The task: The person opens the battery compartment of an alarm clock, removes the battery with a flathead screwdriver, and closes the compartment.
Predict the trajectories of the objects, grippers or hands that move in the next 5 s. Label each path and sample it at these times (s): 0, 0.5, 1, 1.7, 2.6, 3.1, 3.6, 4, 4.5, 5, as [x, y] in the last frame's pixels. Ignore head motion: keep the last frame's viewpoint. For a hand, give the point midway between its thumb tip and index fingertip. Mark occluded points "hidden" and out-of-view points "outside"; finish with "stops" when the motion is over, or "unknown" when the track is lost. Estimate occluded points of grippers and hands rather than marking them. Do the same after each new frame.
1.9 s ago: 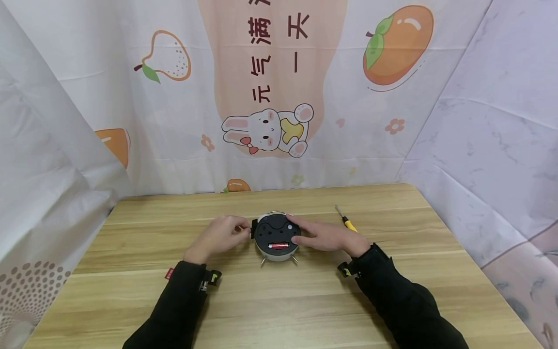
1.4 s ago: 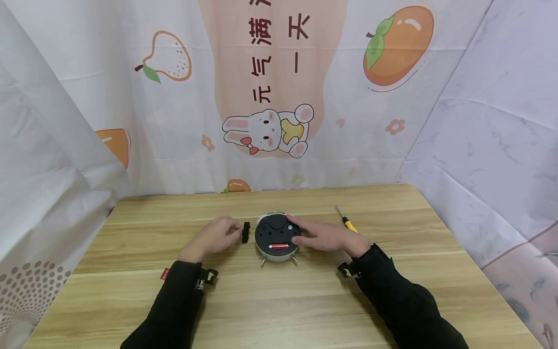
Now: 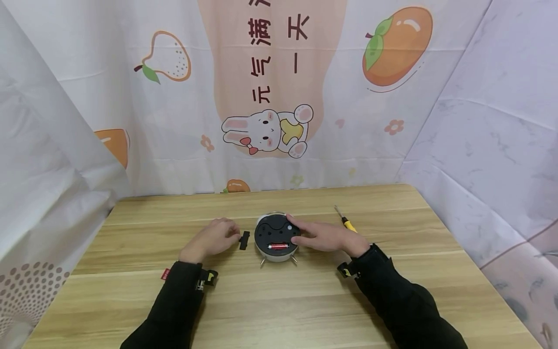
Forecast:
yellow-handled flathead screwdriver: [347, 223] [347, 223] [347, 223] [347, 223] [342, 226] [342, 227] [340, 226] [337, 211] [316, 209] [322, 200]
left hand: [242, 238] [258, 229] [276, 238] [276, 238] unknown

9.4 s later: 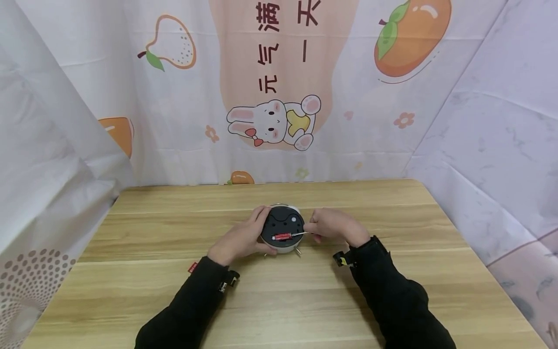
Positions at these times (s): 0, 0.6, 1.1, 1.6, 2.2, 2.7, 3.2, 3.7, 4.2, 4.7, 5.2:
yellow-handled flathead screwdriver: [304, 233] [309, 234] [319, 227] [328, 209] [340, 215] [344, 218] [352, 220] [354, 220] [357, 220] [358, 221] [361, 223]
right hand: [319, 236] [320, 236] [321, 226] [325, 211] [335, 216] [339, 220] [346, 222] [352, 219] [356, 217] [357, 218] [356, 212]

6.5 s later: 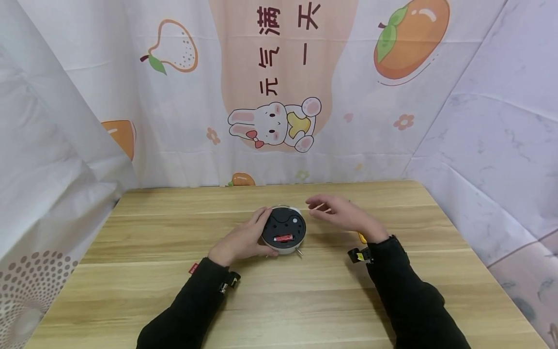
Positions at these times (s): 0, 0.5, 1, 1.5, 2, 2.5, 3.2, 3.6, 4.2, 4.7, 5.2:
right hand: [313, 209] [305, 211] [303, 216] stops

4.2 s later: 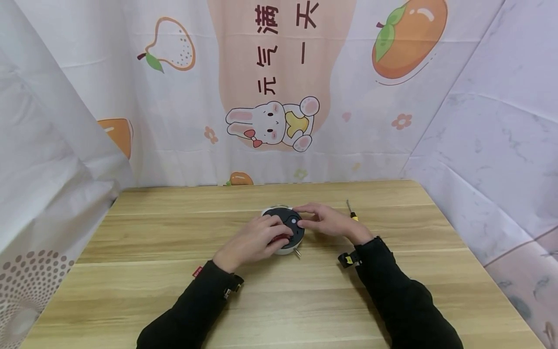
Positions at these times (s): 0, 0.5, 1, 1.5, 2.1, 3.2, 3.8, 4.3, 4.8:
red battery: hidden hidden hidden hidden [237, 210] [214, 214] [212, 218] [210, 219] hidden
left hand: [295, 241] [291, 240] [289, 236] [270, 220] [250, 212] [225, 218] [221, 221] stops

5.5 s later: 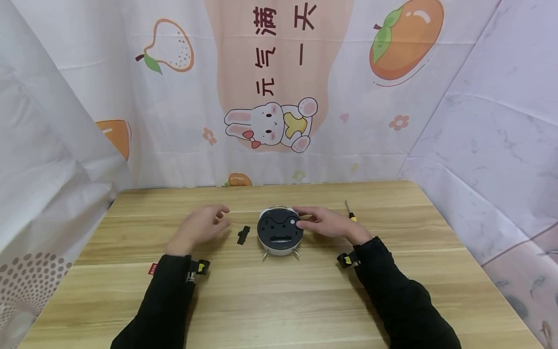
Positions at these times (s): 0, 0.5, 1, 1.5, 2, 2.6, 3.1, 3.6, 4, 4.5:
small black battery cover: [243, 236] [244, 232] [244, 232] [243, 235] [241, 236] [242, 238] [242, 237] [243, 235] [248, 225] [262, 226]
left hand: [233, 219] [254, 231] [252, 234] [251, 234] [245, 237] [243, 242] [244, 241] [246, 240] [253, 229] [269, 231]

